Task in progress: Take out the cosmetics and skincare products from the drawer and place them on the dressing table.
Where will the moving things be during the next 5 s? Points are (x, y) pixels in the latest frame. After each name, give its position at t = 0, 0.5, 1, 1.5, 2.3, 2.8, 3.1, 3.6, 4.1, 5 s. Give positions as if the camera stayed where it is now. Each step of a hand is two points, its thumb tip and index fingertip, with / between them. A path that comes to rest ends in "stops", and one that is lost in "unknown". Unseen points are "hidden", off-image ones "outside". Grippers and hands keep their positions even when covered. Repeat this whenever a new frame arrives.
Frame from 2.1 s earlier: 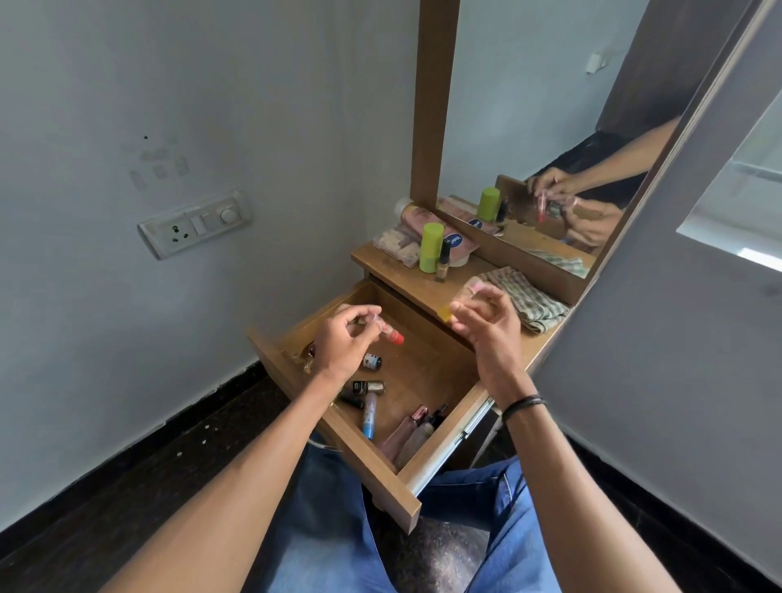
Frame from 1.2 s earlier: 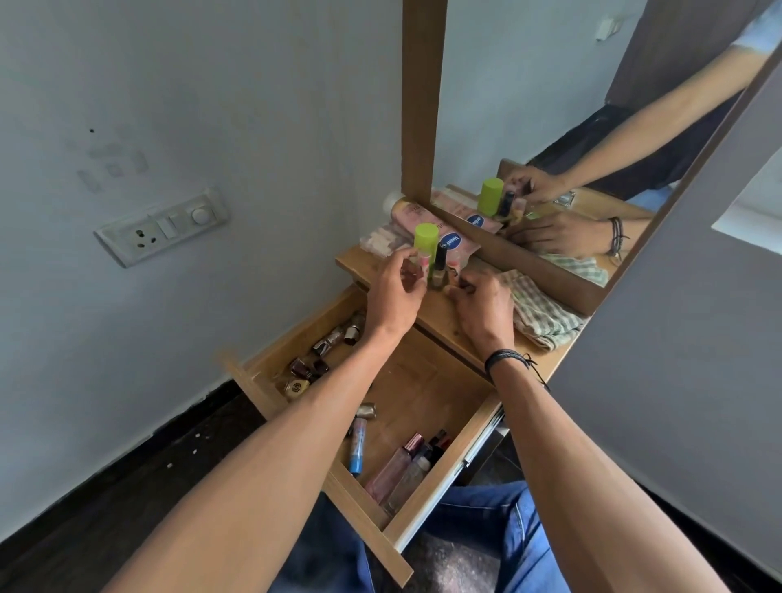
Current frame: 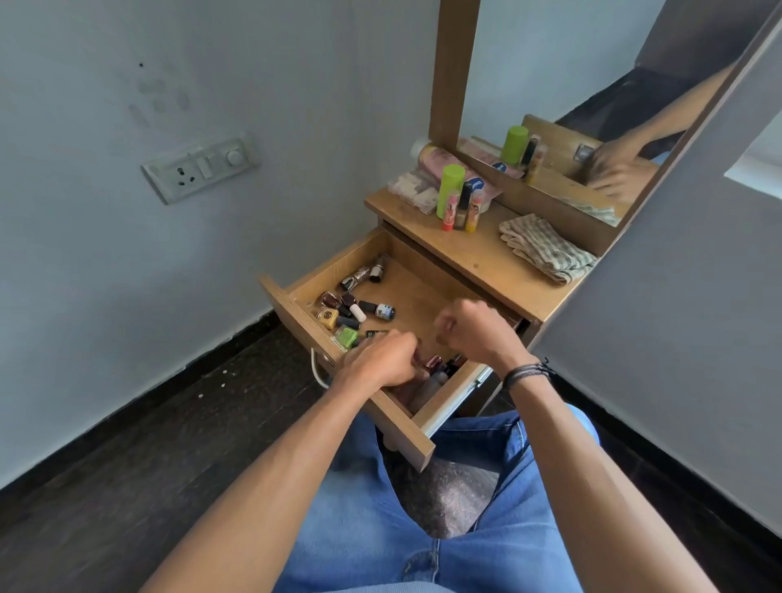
pink perfume bottle: (423, 370) (417, 370) (407, 336) (400, 316) (398, 306) (448, 207) (459, 212) stops
clear perfume bottle: (426, 390) (421, 391) (419, 392) (458, 303) (488, 230) (485, 228) stops
left hand: (426, 375)/(417, 362) (412, 384)/(410, 372) (405, 348)/(397, 343) (405, 325)/(396, 327) (404, 318)/(398, 308) (454, 221)/(445, 205) (465, 226)/(451, 193) (453, 246)/(439, 216) (433, 374)/(433, 355) (428, 372)/(426, 366)
right hand: (444, 330)/(436, 334) (429, 377)/(443, 370) (414, 386)/(423, 376) (458, 297)/(463, 271) (482, 252)/(494, 231) (480, 248)/(492, 231) (479, 245)/(496, 231) (479, 245)/(488, 246) (468, 253)/(474, 259) (456, 339)/(447, 335)

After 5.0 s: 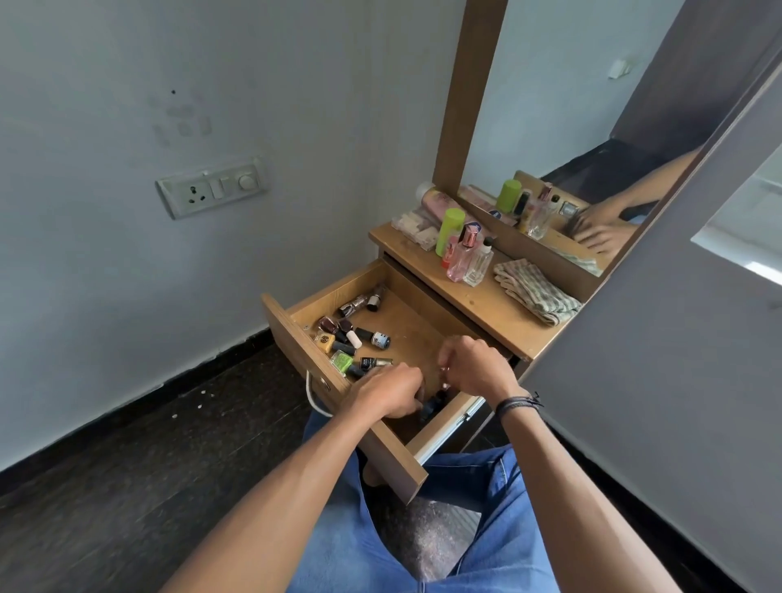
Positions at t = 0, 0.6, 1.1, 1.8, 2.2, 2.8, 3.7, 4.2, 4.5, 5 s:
metallic pink perfume cap: (446, 385) (494, 233) (490, 236) (488, 242) stops
small blue spray bottle: (431, 407) (431, 407) (431, 407) (431, 407) (431, 407) (431, 407) (414, 417) (408, 363) (407, 359) (406, 356)
left hand: (421, 402)/(419, 396) (427, 398)/(423, 396) (428, 392)/(425, 391) (400, 370)/(402, 368) (398, 371)/(404, 371) (403, 405)/(404, 403) (411, 421)/(407, 405) (416, 370)/(406, 360) (414, 365)/(403, 354) (412, 363)/(402, 354)
right hand: (450, 371)/(442, 367) (505, 220)/(507, 223) (506, 236)/(494, 234) (426, 356)/(439, 363) (461, 370)/(454, 379) (441, 381)/(443, 379) (435, 403)/(424, 402) (431, 397)/(435, 388) (422, 404)/(424, 403) (416, 414)/(418, 411)

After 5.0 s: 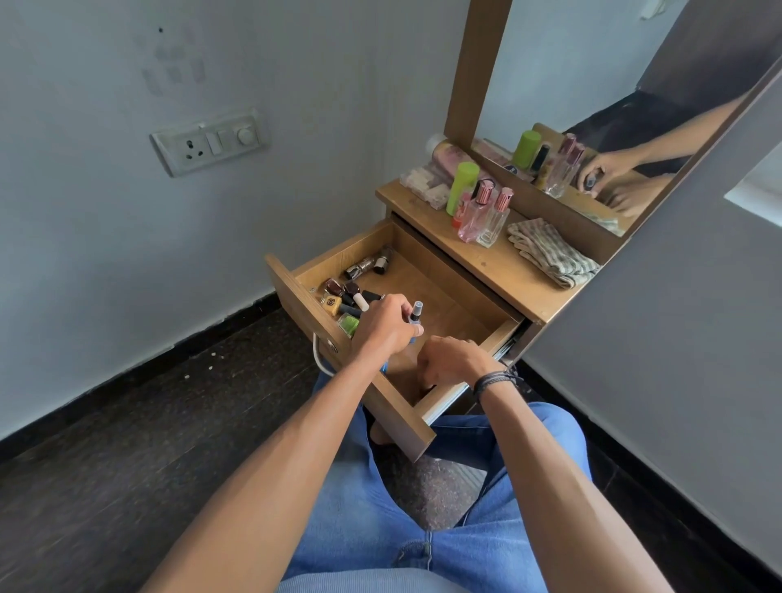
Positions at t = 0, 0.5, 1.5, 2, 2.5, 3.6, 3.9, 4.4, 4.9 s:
small blue spray bottle: (414, 319) (412, 309) (420, 253) (442, 202) (451, 203) stops
small peach bottle with black cap: hidden (500, 272) (504, 237) stops
lip balm with blue cap: (384, 366) (384, 366) (384, 366) (384, 366) (384, 366) (384, 366) (389, 348) (439, 325) (511, 267)
glitter nail polish with black cap: (383, 326) (383, 326) (383, 326) (383, 326) (383, 326) (389, 326) (390, 327) (389, 306) (388, 305)
left hand: (420, 326)/(410, 317) (421, 314)/(410, 306) (429, 259)/(417, 252) (448, 204)/(439, 196) (450, 216)/(445, 199) (374, 330)/(378, 318) (388, 333)/(377, 321) (395, 311)/(384, 305) (397, 310)/(389, 301)
right hand: (424, 376)/(426, 374) (495, 270)/(496, 255) (493, 248)/(503, 242) (491, 245)/(497, 241) (491, 244)/(497, 244) (424, 317)/(421, 313) (390, 346)/(400, 349) (427, 319)/(435, 319) (502, 265)/(516, 256)

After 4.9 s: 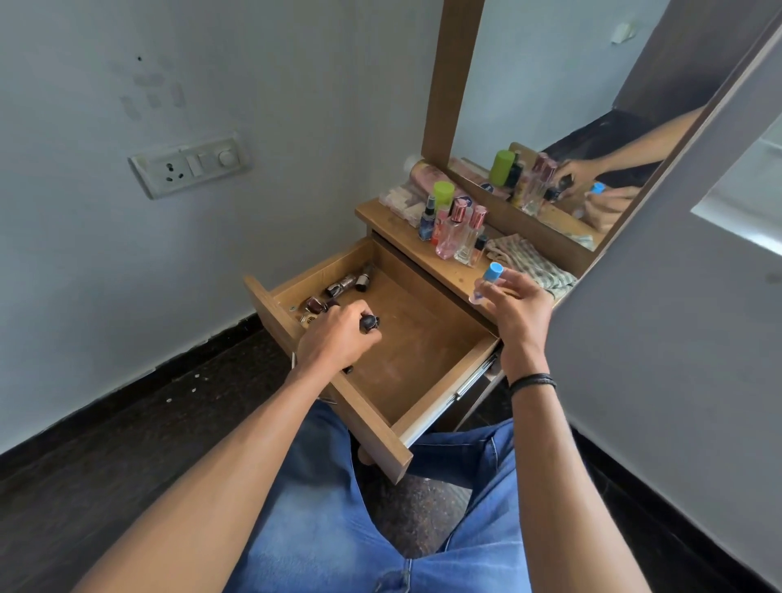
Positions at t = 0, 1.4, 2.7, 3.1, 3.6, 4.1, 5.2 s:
lip balm with blue cap: (486, 282) (483, 258) (464, 246) stops
glitter nail polish with black cap: (368, 323) (366, 317) (368, 310) (398, 254) (406, 207) (404, 210) (415, 219)
left hand: (377, 328)/(368, 318) (372, 319)/(365, 315) (377, 316)/(374, 301) (390, 251)/(383, 244) (407, 209)/(406, 193) (403, 216)/(402, 194) (352, 319)/(362, 297)
right hand: (477, 281)/(491, 272) (465, 274)/(483, 266) (467, 269)/(464, 267) (471, 270)/(471, 269) (472, 268)/(474, 267) (473, 268)/(474, 265) (469, 273)/(469, 270)

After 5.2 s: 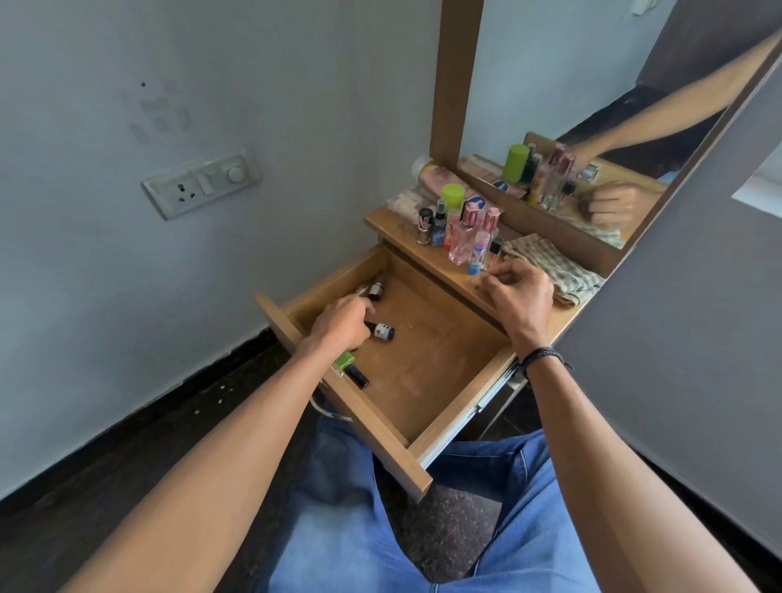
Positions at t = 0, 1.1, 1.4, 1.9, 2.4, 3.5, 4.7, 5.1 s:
black nail polish with white label: (379, 330) (442, 282) (473, 267) (491, 262) stops
clear nail polish with white-labelled black cap: (375, 289) (375, 289) (375, 289) (375, 289) (375, 289) (396, 286) (508, 285) (511, 270)
clear nail polish with black cap: (360, 291) (360, 291) (360, 291) hidden hidden hidden (393, 331) (391, 320)
left hand: (366, 331)/(374, 308) (446, 280)/(434, 273) (468, 275)/(461, 264) (374, 302)/(377, 289) (386, 293)/(376, 278) (387, 291)/(382, 283) (408, 317)/(400, 308) (396, 308)/(379, 298)
right hand: (484, 280)/(484, 277) (454, 307)/(458, 286) (461, 291)/(472, 275) (478, 275)/(495, 270) (477, 275)/(488, 280) (477, 275)/(491, 274) (497, 290)/(511, 283) (502, 280)/(514, 274)

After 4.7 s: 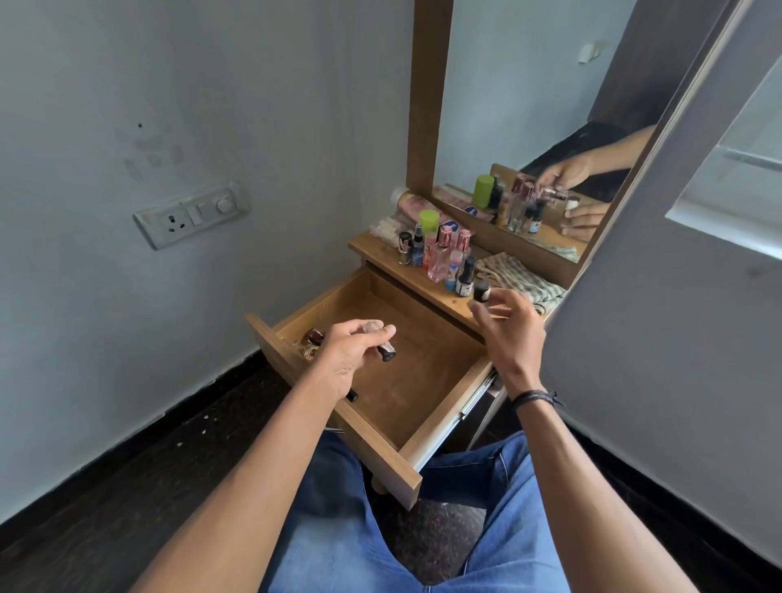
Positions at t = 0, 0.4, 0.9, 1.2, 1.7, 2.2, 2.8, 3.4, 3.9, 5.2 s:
clear nail polish with black cap: (380, 344) (378, 334) (384, 292) (375, 250) (390, 237) stops
left hand: (393, 329)/(385, 323) (382, 322)/(366, 315) (395, 306)/(389, 288) (388, 256)/(386, 253) (394, 244)/(389, 237) (380, 261)/(382, 240) (327, 347)/(332, 331) (330, 357)/(324, 346) (331, 355)/(318, 348) (333, 368)/(326, 355)
right hand: (472, 302)/(484, 296) (477, 294)/(487, 288) (473, 297)/(487, 286) (472, 295)/(486, 285) (471, 297)/(485, 286) (471, 296)/(487, 284) (486, 306)/(496, 292) (344, 339)/(339, 336) (336, 341)/(328, 334) (351, 348)/(354, 334)

